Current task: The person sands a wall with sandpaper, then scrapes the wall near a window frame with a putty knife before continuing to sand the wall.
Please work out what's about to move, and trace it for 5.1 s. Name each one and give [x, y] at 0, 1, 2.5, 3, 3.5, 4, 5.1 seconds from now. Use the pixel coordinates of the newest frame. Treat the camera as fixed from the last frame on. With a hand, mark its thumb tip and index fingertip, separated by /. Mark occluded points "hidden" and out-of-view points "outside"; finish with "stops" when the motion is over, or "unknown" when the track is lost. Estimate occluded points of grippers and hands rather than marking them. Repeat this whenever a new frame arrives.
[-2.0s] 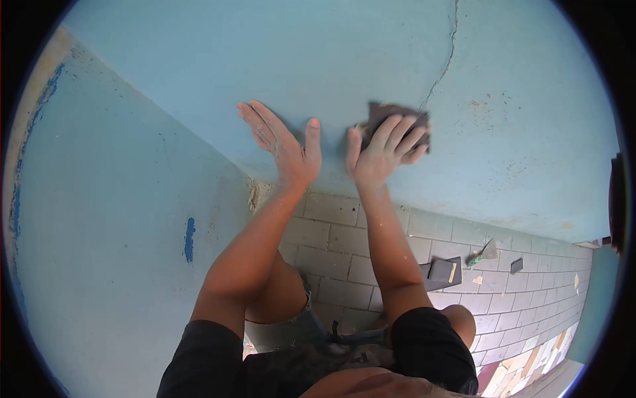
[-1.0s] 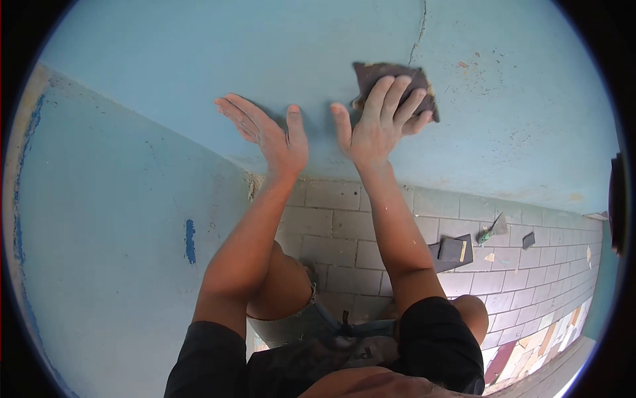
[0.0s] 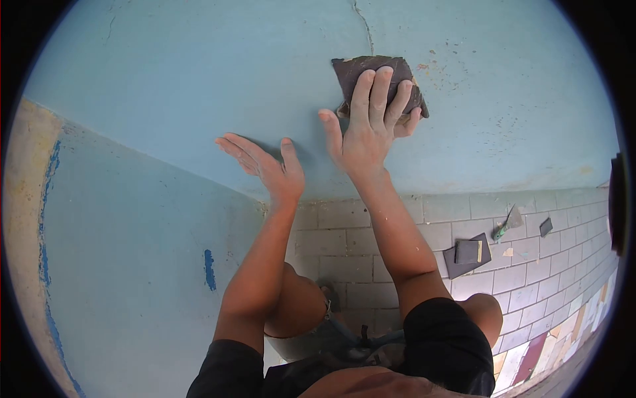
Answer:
folded dark sandpaper sheet: [381, 88] [375, 142] [173, 181] [313, 90] [307, 86] [348, 121] [264, 5]
left hand: [288, 137]/[227, 135] [363, 194]/[346, 131] [164, 198]/[133, 176] [367, 104]/[340, 64] [342, 94]/[304, 62] [359, 135]/[370, 103] [318, 26]/outside
right hand: [325, 117]/[363, 85] [387, 162]/[383, 104] [304, 127]/[281, 55] unknown

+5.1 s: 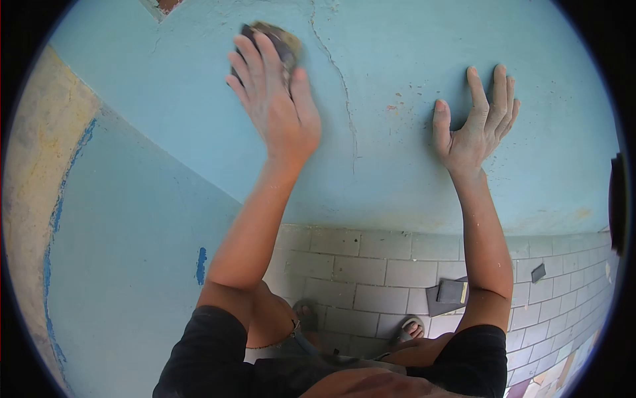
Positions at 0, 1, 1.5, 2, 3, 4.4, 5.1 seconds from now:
folded dark sandpaper sheet: [266, 54] [189, 89] [264, 135] [284, 141] [320, 152] [333, 116] [179, 109]
left hand: [307, 72]/[272, 31] [230, 98]/[190, 95] [300, 138]/[250, 127] unknown
right hand: [445, 98]/[470, 68] [440, 96]/[464, 70] [461, 85]/[495, 54] [463, 2]/[525, 2] [424, 100]/[473, 64] [422, 97]/[466, 62] [422, 94]/[454, 56]

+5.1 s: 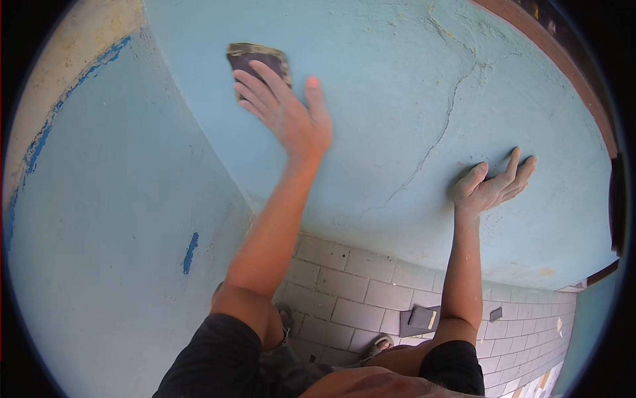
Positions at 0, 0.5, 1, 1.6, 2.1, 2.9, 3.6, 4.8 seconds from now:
folded dark sandpaper sheet: [259, 72] [311, 81] [378, 124] [389, 146] [380, 132] [404, 159] [410, 155] [369, 174]
left hand: [318, 77]/[255, 63] [369, 106]/[311, 71] [415, 163]/[384, 118] [408, 186]/[392, 139] [403, 173]/[385, 130] [419, 190]/[404, 144] [401, 160]/[409, 145] [252, 78]/[252, 64]
right hand: [486, 164]/[518, 149] [483, 162]/[512, 144] [477, 160]/[505, 143] [473, 164]/[496, 146] [470, 167]/[488, 149] [465, 164]/[482, 151] [449, 172]/[474, 150] [326, 188]/[364, 167]

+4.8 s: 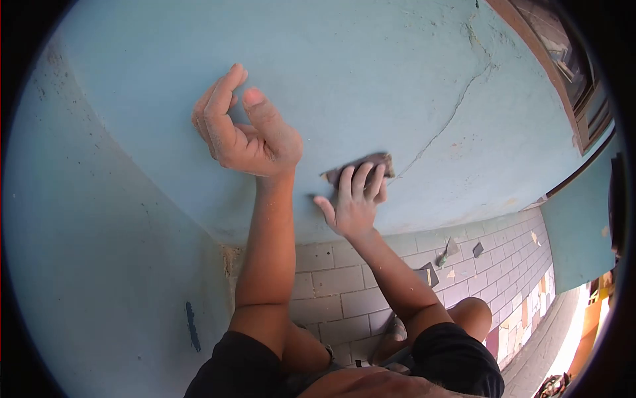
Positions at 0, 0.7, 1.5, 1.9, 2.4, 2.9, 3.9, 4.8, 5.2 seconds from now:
folded dark sandpaper sheet: [360, 172] [376, 142] [372, 166] [437, 74] [504, 136] [454, 144] [382, 161] [470, 77] [403, 144]
left hand: [246, 88]/[237, 67] [254, 82]/[232, 65] [269, 78]/[235, 62] [278, 82]/[247, 65] [480, 169]/[473, 157] [425, 105]/[454, 120] [230, 42]/[246, 14] [305, 83]/[282, 40] [313, 82]/[285, 38]
right hand: [316, 200]/[351, 166] [330, 163]/[380, 120] [333, 180]/[376, 151] [380, 77]/[442, 49] [522, 163]/[525, 108] [426, 184]/[440, 150] [358, 166]/[375, 141] [412, 75]/[466, 49] [355, 154]/[405, 125]

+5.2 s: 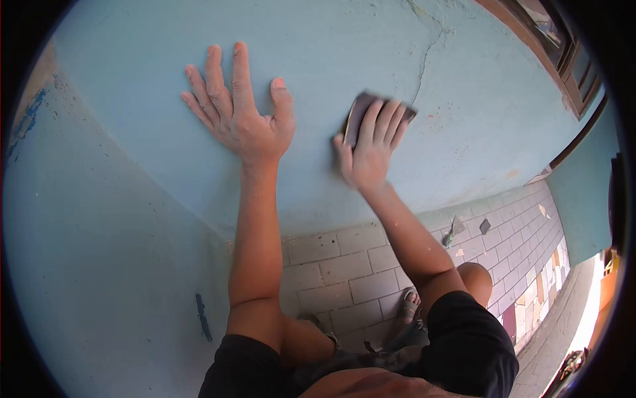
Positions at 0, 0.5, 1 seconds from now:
folded dark sandpaper sheet: [378, 120] [378, 153] [371, 182]
right hand: [334, 136]/[376, 103] [357, 161]/[384, 138] [356, 191]/[370, 169]

